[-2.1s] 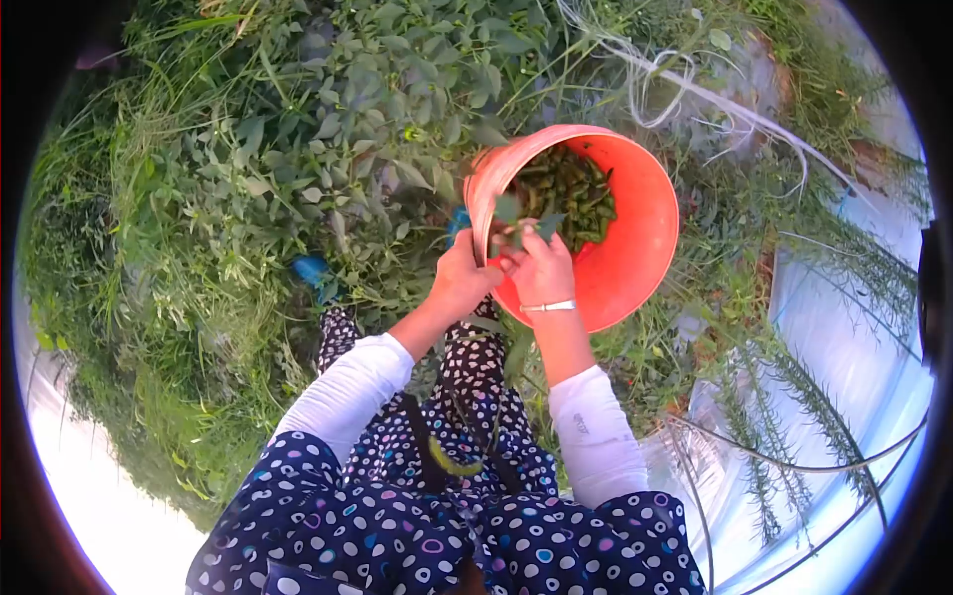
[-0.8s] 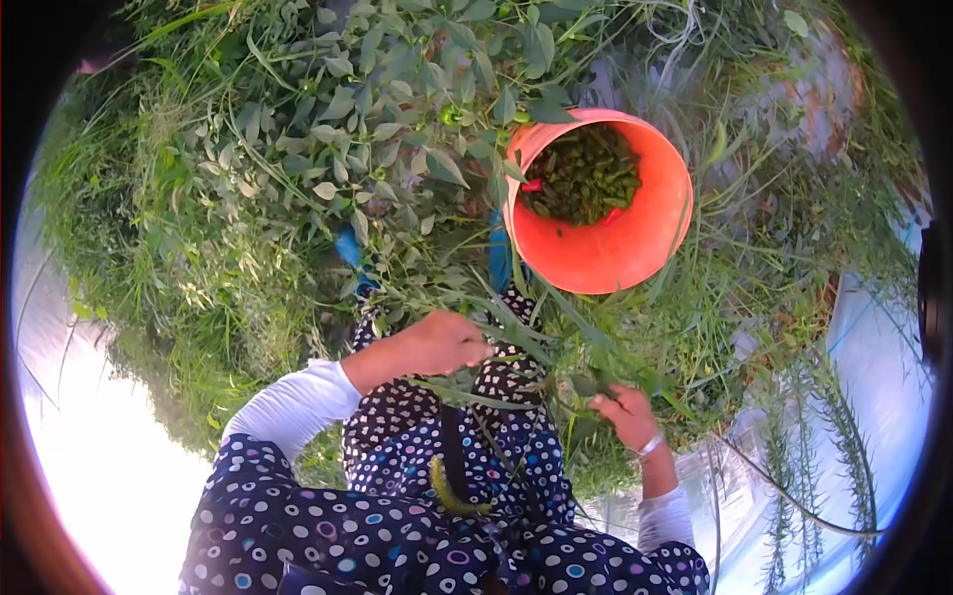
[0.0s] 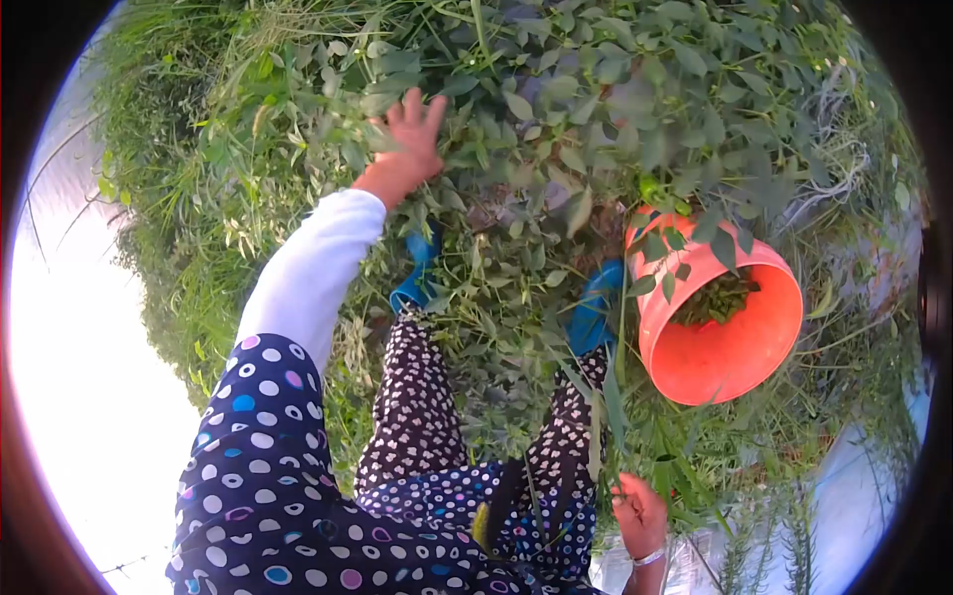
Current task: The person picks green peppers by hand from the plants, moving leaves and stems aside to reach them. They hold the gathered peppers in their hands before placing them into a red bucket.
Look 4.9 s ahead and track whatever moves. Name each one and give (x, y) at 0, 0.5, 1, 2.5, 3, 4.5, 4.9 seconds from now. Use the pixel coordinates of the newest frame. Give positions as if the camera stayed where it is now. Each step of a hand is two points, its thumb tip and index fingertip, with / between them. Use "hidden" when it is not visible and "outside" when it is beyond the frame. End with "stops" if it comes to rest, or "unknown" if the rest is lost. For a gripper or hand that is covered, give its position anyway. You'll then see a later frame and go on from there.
leafy pepper plant: hidden (451, 177) (425, 174) (453, 234) (457, 242) (462, 233) (468, 229)
left hand: (435, 158)/(438, 99) (427, 251)/(423, 227) (464, 259)/(461, 230) (436, 248)/(462, 226) (430, 248)/(455, 228) (484, 267)/(486, 248) (486, 275)/(493, 251)
right hand: (617, 502)/(623, 479) (538, 317)/(537, 290) (398, 131)/(407, 111) (519, 169)/(516, 151) (502, 271)/(495, 252) (469, 254)/(464, 240) (483, 254)/(478, 245)

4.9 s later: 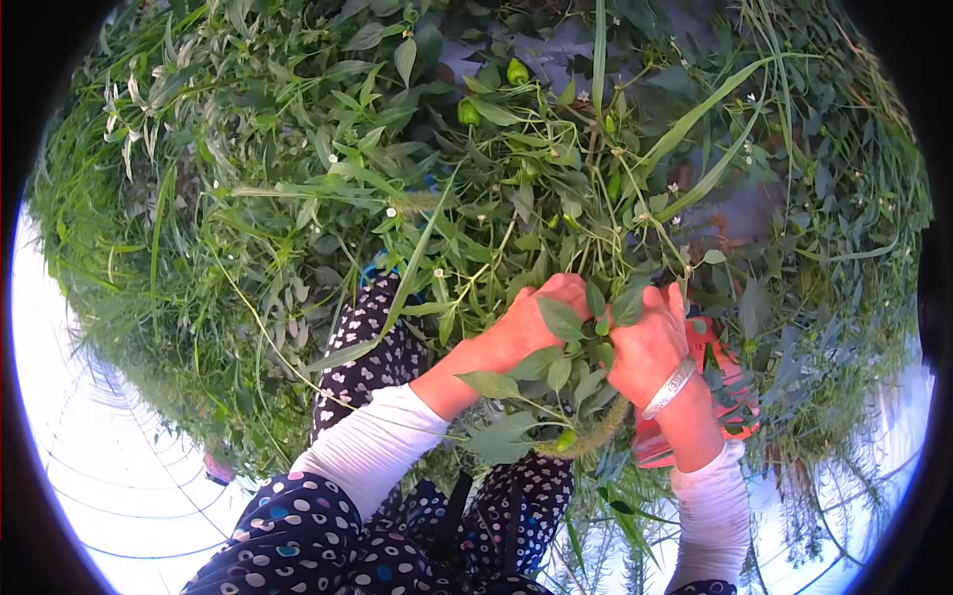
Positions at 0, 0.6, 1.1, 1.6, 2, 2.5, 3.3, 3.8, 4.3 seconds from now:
leafy pepper plant: (573, 268) (566, 275) (569, 260) (574, 246) (572, 244) (520, 254) (541, 246) (537, 215) (548, 217)
handful of green peppers: hidden hidden hidden hidden hidden hidden (563, 206) (593, 248) (585, 293)
left hand: (568, 340)/(589, 312) (575, 342)/(592, 307) (585, 353)/(590, 325) (565, 347)/(577, 329) (570, 343)/(573, 325) (580, 350)/(592, 313) (579, 337)/(596, 318) (539, 226)/(523, 180) (554, 233)/(570, 220)
right hand: (609, 340)/(604, 321) (619, 349)/(607, 303) (615, 356)/(609, 308) (610, 358)/(616, 347) (606, 425)/(606, 398) (514, 175)/(522, 148) (570, 230)/(555, 176) (586, 263)/(589, 227) (564, 296)/(575, 267)

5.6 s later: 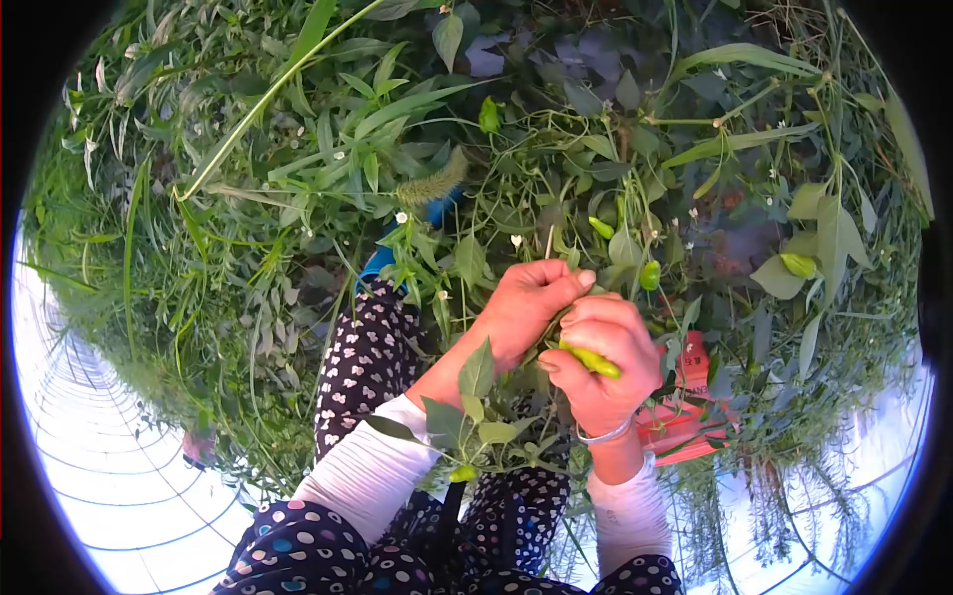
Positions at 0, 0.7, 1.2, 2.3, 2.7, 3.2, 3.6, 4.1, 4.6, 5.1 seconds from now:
leafy pepper plant: (573, 245) (552, 267) (546, 252) (570, 242) (579, 232) (583, 230) (574, 237) (563, 278) (563, 278) (541, 260)
handful of green peppers: (593, 360) (633, 255) (546, 159) (601, 238) (583, 341) (579, 192) (569, 117) (608, 197) (570, 216) (668, 241)
left hand: (583, 282)/(588, 295) (584, 320)/(582, 299) (581, 322)/(587, 290) (568, 251)/(558, 207) (571, 254)/(587, 274) (560, 309)/(570, 288) (560, 313)/(571, 297) (502, 199)/(485, 169) (574, 97)/(554, 72) (517, 327)/(531, 308)
right hand: (533, 354)/(572, 331) (593, 232)/(584, 223) (554, 172)/(548, 152) (574, 252)/(592, 219) (557, 372)/(582, 331) (569, 15)/(577, 22) (582, 136)/(574, 122) (597, 229)/(609, 204) (570, 242)/(583, 217) (656, 245)/(647, 213)

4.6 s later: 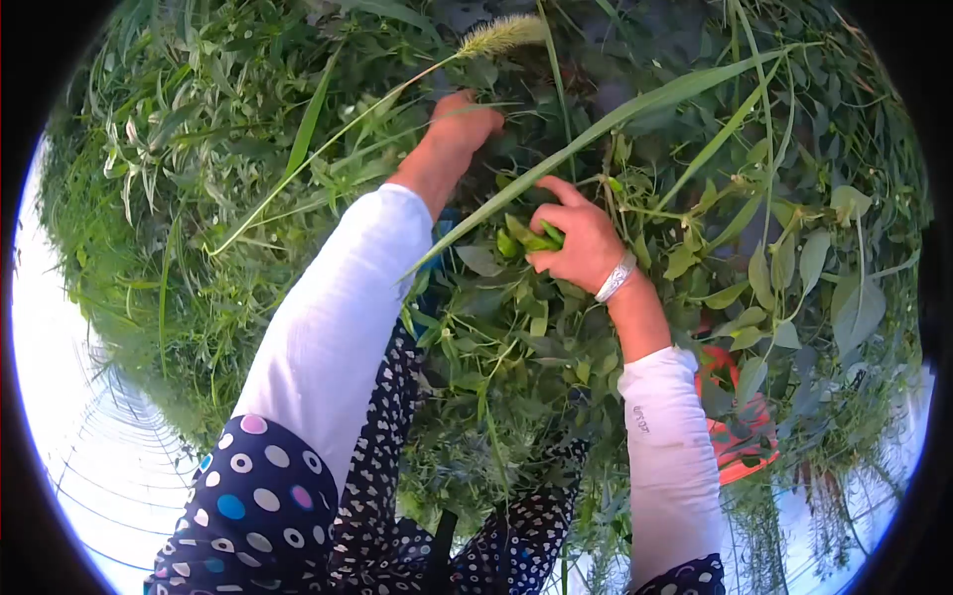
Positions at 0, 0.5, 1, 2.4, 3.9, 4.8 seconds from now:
leafy pepper plant: (529, 305) (513, 284) (509, 279) (573, 284) (522, 291) (537, 301)
handful of green peppers: (532, 237) (622, 240) (561, 313) hidden hidden hidden
handful of green peppers: hidden hidden hidden hidden (477, 175) (543, 190)
left hand: (511, 121)/(496, 103) (496, 351)/(508, 331) (520, 382)/(531, 347) (564, 367)/(573, 335) (533, 380)/(539, 368) (538, 394)/(543, 390)
right hand: (537, 262)/(544, 235) (604, 245)/(596, 216) (562, 330)/(564, 309) (684, 511)/(687, 495) (450, 167)/(443, 157) (533, 217)/(543, 194)

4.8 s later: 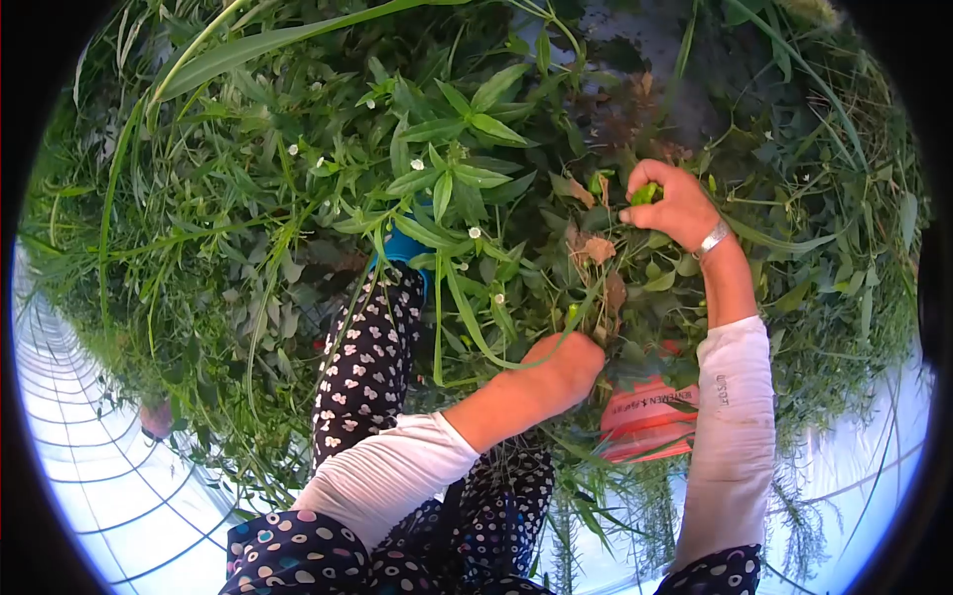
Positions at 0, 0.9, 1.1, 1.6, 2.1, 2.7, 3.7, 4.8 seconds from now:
leafy pepper plant: (596, 290) (628, 261) (647, 257) (721, 299) (733, 285) (647, 171) (541, 66) (603, 181)
handful of green peppers: (643, 195) (667, 335) (619, 352) (639, 445) (589, 439) (593, 307) (559, 249) hidden
left hand: (578, 377)/(580, 373) (614, 296)/(604, 304) (602, 295)/(596, 308) (668, 308)/(615, 190) (650, 295)/(674, 275) (640, 134)/(658, 105) (527, 44)/(573, 17) (565, 303)/(553, 282)
right hand: (627, 217)/(638, 196) (667, 324)/(662, 314) (608, 345)/(607, 334) (645, 441)/(637, 439) (598, 424)/(594, 419) (591, 317)/(590, 285) (553, 250)/(555, 225) (590, 229)/(579, 220)

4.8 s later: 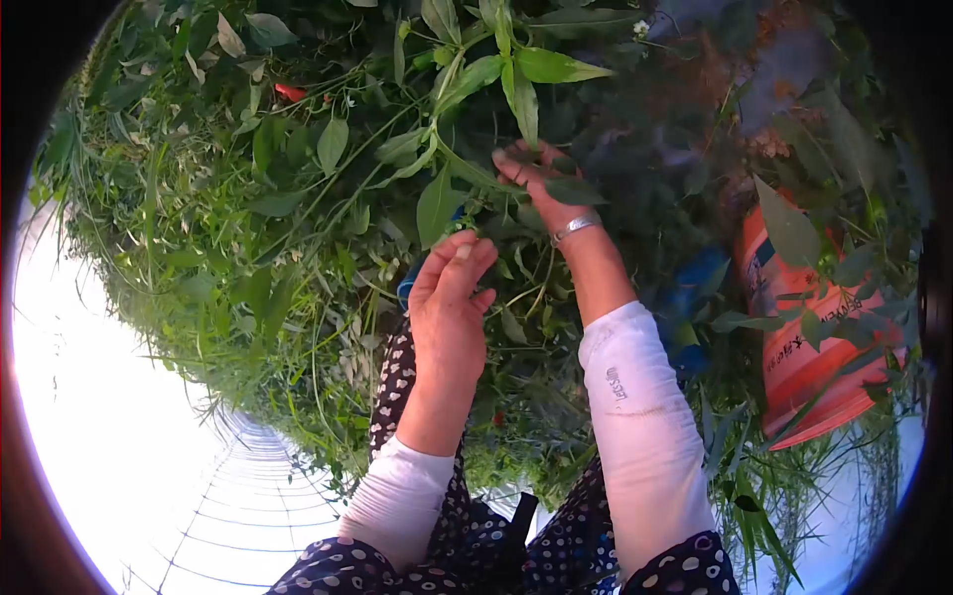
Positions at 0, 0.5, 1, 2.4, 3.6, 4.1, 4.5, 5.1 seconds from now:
handful of green peppers: hidden hidden (583, 460) (659, 452) (663, 414) (676, 420) hidden hidden
thin pepper branch: (484, 178) (569, 314) (596, 329) (647, 314) (613, 368) (655, 348) (569, 147) (642, 211)
left hand: (455, 248)/(458, 234) (584, 280)/(575, 253) (594, 283)/(596, 262) (623, 336)/(627, 320) (632, 376)/(638, 360) (633, 370)/(629, 361) (537, 245)/(525, 212) (527, 225)/(512, 192)
right hand: (502, 153)/(505, 152) (575, 333)/(554, 329) (577, 437)/(551, 374) (663, 454)/(640, 441) (646, 415)/(653, 406) (660, 437)/(663, 426) (662, 80)/(646, 25) (644, 86)/(644, 68)

